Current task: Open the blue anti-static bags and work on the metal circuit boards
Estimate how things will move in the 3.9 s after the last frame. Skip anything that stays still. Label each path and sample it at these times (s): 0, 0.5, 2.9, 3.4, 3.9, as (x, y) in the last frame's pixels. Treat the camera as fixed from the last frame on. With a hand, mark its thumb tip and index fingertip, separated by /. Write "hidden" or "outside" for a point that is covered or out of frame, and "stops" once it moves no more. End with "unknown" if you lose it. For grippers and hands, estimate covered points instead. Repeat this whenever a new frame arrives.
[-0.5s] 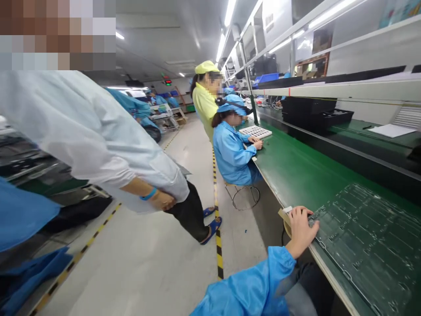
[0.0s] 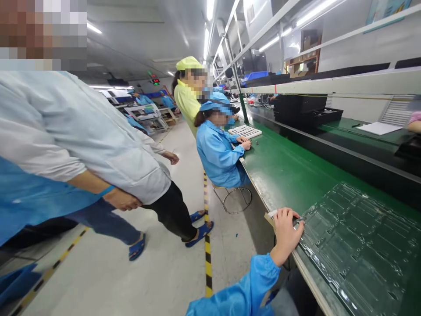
small black object: (296, 222) (294, 221) (297, 233) (295, 231) hidden
left hand: (300, 223)/(299, 220) (300, 221)/(300, 218) (302, 242)/(303, 218) (300, 236)/(299, 220) (296, 252)/(297, 231)

